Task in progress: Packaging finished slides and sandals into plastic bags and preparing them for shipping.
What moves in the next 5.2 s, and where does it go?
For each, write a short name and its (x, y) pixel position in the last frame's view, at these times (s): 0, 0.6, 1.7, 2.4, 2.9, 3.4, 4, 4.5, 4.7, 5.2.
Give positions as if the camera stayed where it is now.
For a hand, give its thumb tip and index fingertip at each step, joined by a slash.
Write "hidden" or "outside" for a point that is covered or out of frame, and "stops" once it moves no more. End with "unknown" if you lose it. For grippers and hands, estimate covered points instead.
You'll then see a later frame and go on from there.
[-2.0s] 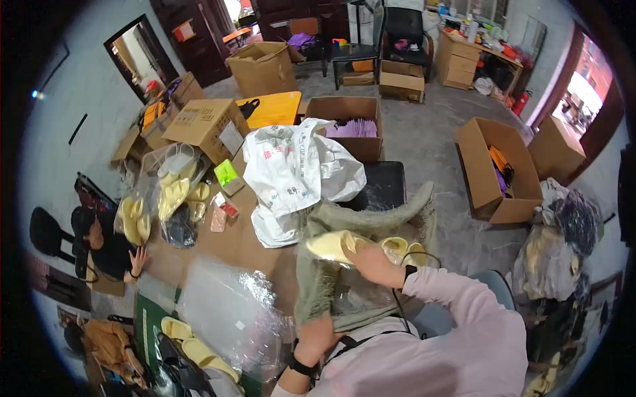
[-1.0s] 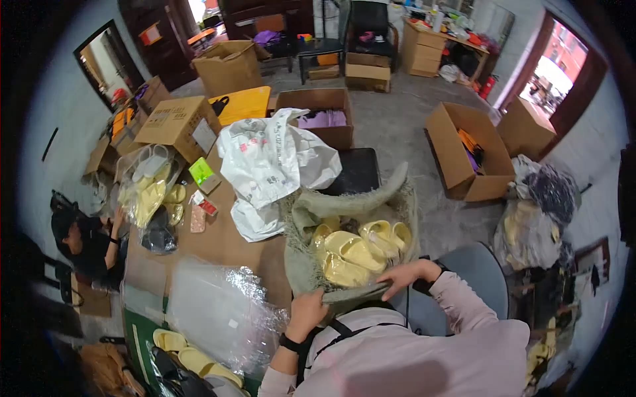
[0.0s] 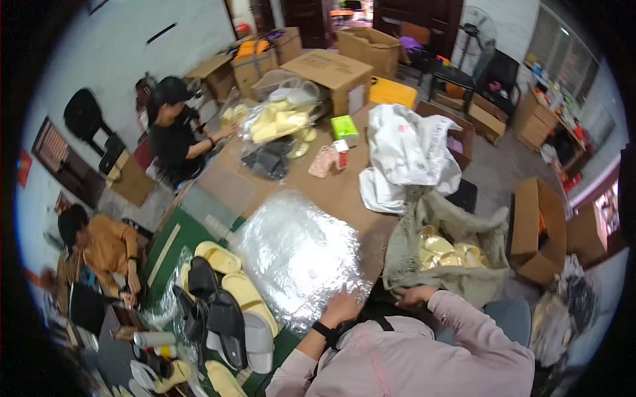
green woven sack: (444, 253) (430, 208) stops
pair of black slides: (217, 326) (217, 326) (217, 326) (217, 326) (217, 326) (217, 326) (223, 327) (284, 280) (310, 276) (314, 271)
left hand: (362, 306)/(358, 288) (303, 297)/(285, 289) (321, 290)/(297, 288) (293, 300)/(274, 296) (235, 344)/(215, 358) (226, 333)/(196, 330) (216, 324)/(210, 314) (278, 283)/(268, 266) (301, 268)/(291, 262) (307, 267)/(301, 267)
right hand: (397, 306)/(395, 291) (356, 261)/(358, 258) (345, 240)/(342, 229) (340, 257)/(326, 245) (347, 276)/(335, 274) (342, 280)/(337, 276) (344, 293)/(332, 281) (337, 283)/(335, 278) (333, 267)/(330, 265) (342, 263)/(334, 251)

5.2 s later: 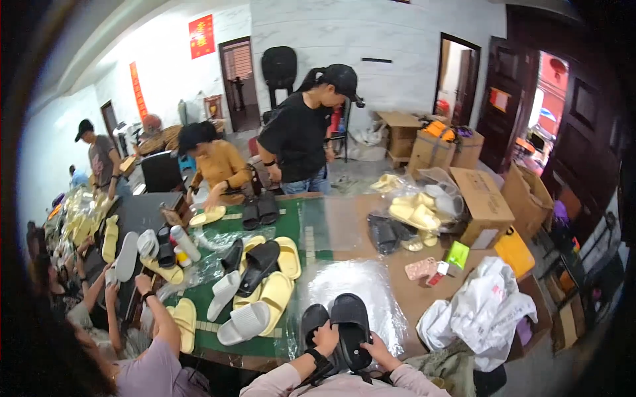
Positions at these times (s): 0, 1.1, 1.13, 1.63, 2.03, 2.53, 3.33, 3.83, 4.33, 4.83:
pair of black slides: (338, 330) (352, 321) (353, 321) (380, 342) (372, 354) (379, 340) (363, 312) (369, 311) (386, 323) (419, 325)
clear plastic bag: hidden hidden hidden (345, 310) (346, 310) (346, 312) (355, 309) (359, 314) (383, 328) (415, 337)
left hand: (337, 324)/(332, 320) (336, 368)/(342, 359) (336, 366)/(342, 357) (338, 361)/(337, 356) (337, 330)/(335, 327) (355, 332)/(352, 327) (385, 361)/(383, 358) (340, 353)/(329, 327) (373, 367)/(375, 344) (375, 362)/(379, 351)
right hand: (360, 344)/(365, 333) (342, 335)/(348, 320) (343, 333)/(349, 319) (397, 340)/(391, 336) (389, 348)/(384, 348) (387, 339)/(386, 335) (361, 321)/(367, 308) (357, 321)/(366, 308) (386, 323)/(391, 310) (420, 341)/(422, 331)

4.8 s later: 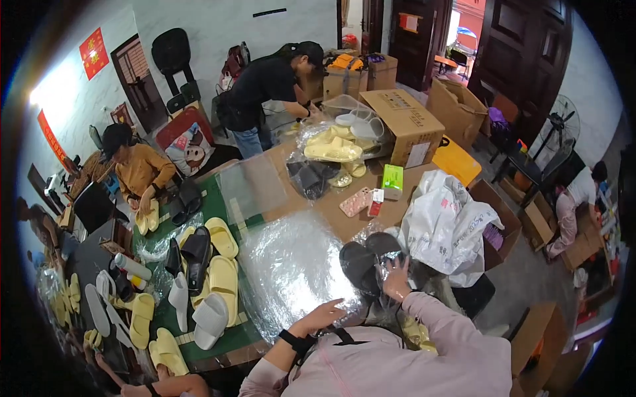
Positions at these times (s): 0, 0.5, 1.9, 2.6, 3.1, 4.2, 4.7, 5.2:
pair of light gray slides: (203, 315) (203, 315) (206, 319) (210, 311) (210, 306) (285, 292) (288, 290) (290, 290)
left hand: (343, 316)/(344, 303) (314, 324)/(311, 311) (223, 316)/(202, 315) (203, 309)/(189, 313) (206, 303)/(204, 302) (296, 292)/(300, 288) (286, 318)/(283, 318) (291, 328)/(287, 320)
right hand: (384, 278)/(381, 267) (390, 275)/(388, 262) (319, 320)/(307, 307) (321, 321)/(313, 305) (328, 316)/(320, 300) (332, 314)/(324, 307) (310, 301)/(307, 295) (294, 310)/(283, 293)

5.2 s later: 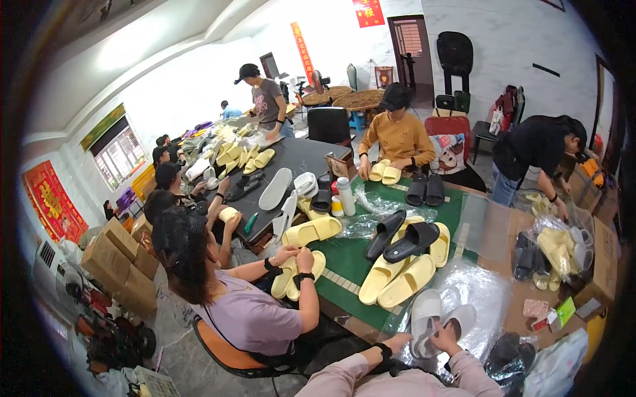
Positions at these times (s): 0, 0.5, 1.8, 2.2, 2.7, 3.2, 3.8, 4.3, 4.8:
pair of light gray slides: (440, 324) (441, 323) (469, 334) (458, 335) (455, 331) (455, 332) (455, 333) (457, 333) (463, 333)
left hand: (408, 347)/(413, 340) (414, 345)/(419, 341) (421, 358)/(434, 347) (415, 358)/(425, 348) (416, 353)/(424, 346) (412, 358)/(420, 350) (410, 351)/(424, 346) (418, 341)/(427, 333) (418, 337)/(425, 331)
right hand: (428, 339)/(435, 321) (433, 327)/(443, 321) (474, 344)/(473, 342) (465, 345)/(463, 343) (462, 342)/(459, 339) (461, 342)/(458, 338) (461, 344)/(459, 344) (462, 346)/(462, 341) (464, 344)/(465, 336)

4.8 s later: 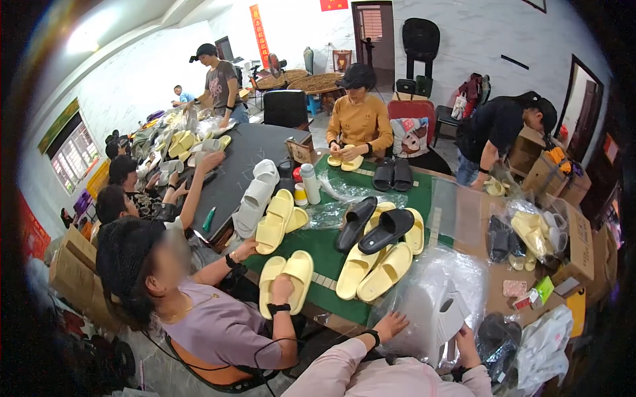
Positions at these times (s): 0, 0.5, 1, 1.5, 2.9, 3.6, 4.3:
pair of light gray slides: (449, 320) (443, 336) (436, 354) (452, 342) (453, 311) (439, 322) (474, 332)
clear plastic bag: (432, 303) (436, 296) (440, 296) (443, 294) (457, 304) (443, 321) (474, 329)
left hand: (402, 327)/(409, 320) (410, 319)/(409, 317) (418, 324)/(426, 319) (440, 315)/(444, 311) (445, 335)/(454, 330) (441, 310)/(444, 309) (481, 364)/(483, 365)
right hand: (453, 330)/(452, 322) (454, 337)/(448, 332) (450, 354)/(445, 353) (460, 348)/(457, 342) (434, 333)/(438, 327) (436, 330)/(441, 321) (455, 362)/(451, 359)

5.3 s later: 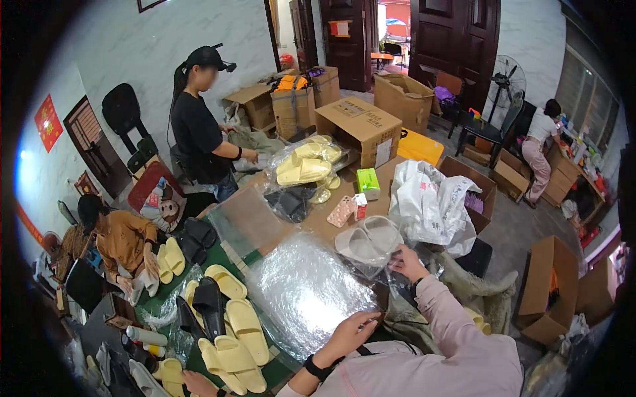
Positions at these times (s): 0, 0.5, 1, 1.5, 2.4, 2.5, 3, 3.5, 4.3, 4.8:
small red and white box: (360, 206) (360, 206) (360, 206) (360, 208) (364, 192) stops
left hand: (375, 324)/(379, 315) (374, 316)/(377, 306) (332, 337)/(322, 328) (332, 346)/(329, 342) (332, 344)/(325, 334) (332, 345)/(325, 333) (324, 342)/(316, 328) (281, 341)/(267, 329) (209, 361)/(201, 359) (180, 333)/(171, 329)
right hand: (398, 245)/(394, 249) (422, 212)/(429, 202) (368, 213)/(367, 204) (361, 211)/(362, 200) (365, 210)/(364, 192) (364, 257)/(358, 246) (340, 283)/(333, 274) (340, 346)/(337, 341) (332, 350)/(326, 341) (328, 349)/(324, 340)

